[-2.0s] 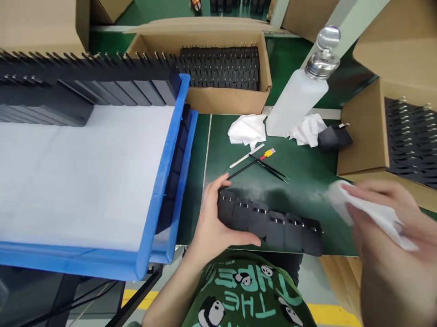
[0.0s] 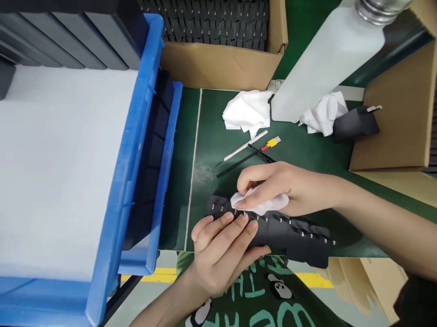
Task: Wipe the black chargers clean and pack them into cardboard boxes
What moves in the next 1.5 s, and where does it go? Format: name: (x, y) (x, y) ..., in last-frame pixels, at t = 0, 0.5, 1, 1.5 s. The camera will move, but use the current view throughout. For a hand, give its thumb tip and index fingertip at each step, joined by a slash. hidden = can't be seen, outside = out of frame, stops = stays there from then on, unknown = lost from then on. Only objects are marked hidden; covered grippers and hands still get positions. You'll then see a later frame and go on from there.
white wiping cloth: (261, 201) (325, 204) (351, 218) outside
left hand: (260, 239)/(254, 225) (305, 296)/(316, 274) (297, 268)/(312, 251) (344, 322)/(353, 303)
right hand: (260, 201)/(244, 213) (306, 201)/(288, 210) (336, 214)/(323, 232) outside/(434, 201)

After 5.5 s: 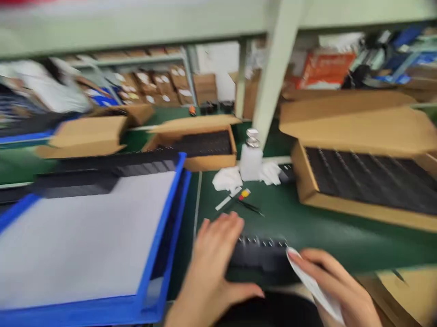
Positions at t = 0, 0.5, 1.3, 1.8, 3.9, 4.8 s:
white wiping cloth: hidden (266, 272) (247, 268) (254, 266) hidden (285, 277)
group of three black chargers: (236, 253) (222, 246) (225, 250) (224, 247) hidden (225, 251)
group of three black chargers: (274, 257) (262, 250) (269, 257) (269, 255) hidden (267, 256)
left hand: (264, 290)/(246, 225) (227, 258)/(217, 219) stops

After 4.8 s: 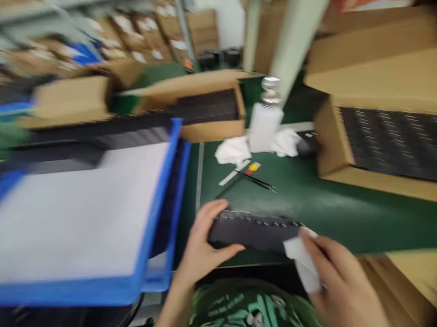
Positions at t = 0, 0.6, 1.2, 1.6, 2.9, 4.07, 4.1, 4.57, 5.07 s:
white wiping cloth: (303, 260) (229, 272) (259, 259) (256, 262) (292, 217) (298, 225) (296, 224) (395, 204) (286, 190)
group of three black chargers: (234, 230) (233, 228) hidden hidden (232, 218) (234, 221) stops
group of three black chargers: (281, 236) (282, 236) (283, 230) (283, 229) (287, 234) (286, 228) (286, 228) (285, 235) (285, 235)
left hand: (244, 243)/(231, 205) (234, 235)/(231, 209) (250, 226)/(262, 216) (249, 225)/(262, 217) (293, 236)/(275, 221) (293, 249)/(302, 256) (293, 249)/(302, 255) (282, 267)/(284, 238) (254, 250)/(239, 197)
right hand: (320, 267)/(305, 238) (246, 268)/(233, 246) (270, 254)/(257, 233) (270, 253)/(252, 234) (295, 208)/(289, 217) (308, 211)/(297, 229) (306, 212)/(296, 230) (399, 205)/(368, 205) unknown

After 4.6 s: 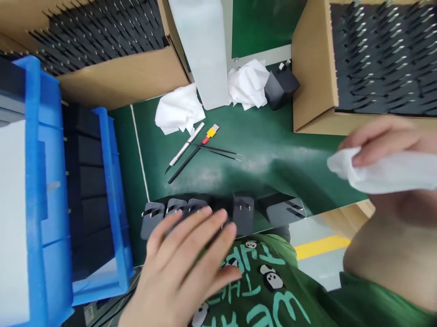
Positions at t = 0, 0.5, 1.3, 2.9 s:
white wiping cloth: (382, 171) (246, 158) stops
group of three black chargers: (175, 215) (175, 215) (175, 215) (127, 303)
group of three black chargers: (243, 215) (243, 215) (244, 220) (252, 295)
left hand: (238, 254)/(238, 226) (204, 247)/(156, 201) (195, 262)/(112, 218) unknown

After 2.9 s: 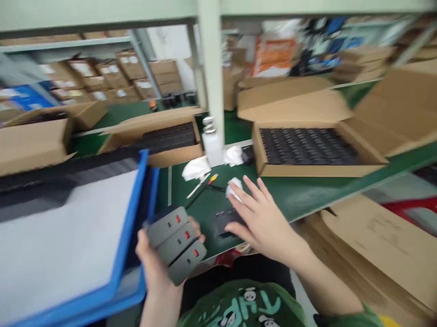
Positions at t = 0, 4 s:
cardboard box of chargers: (311, 148) (298, 148)
right hand: (216, 239)/(217, 199) outside

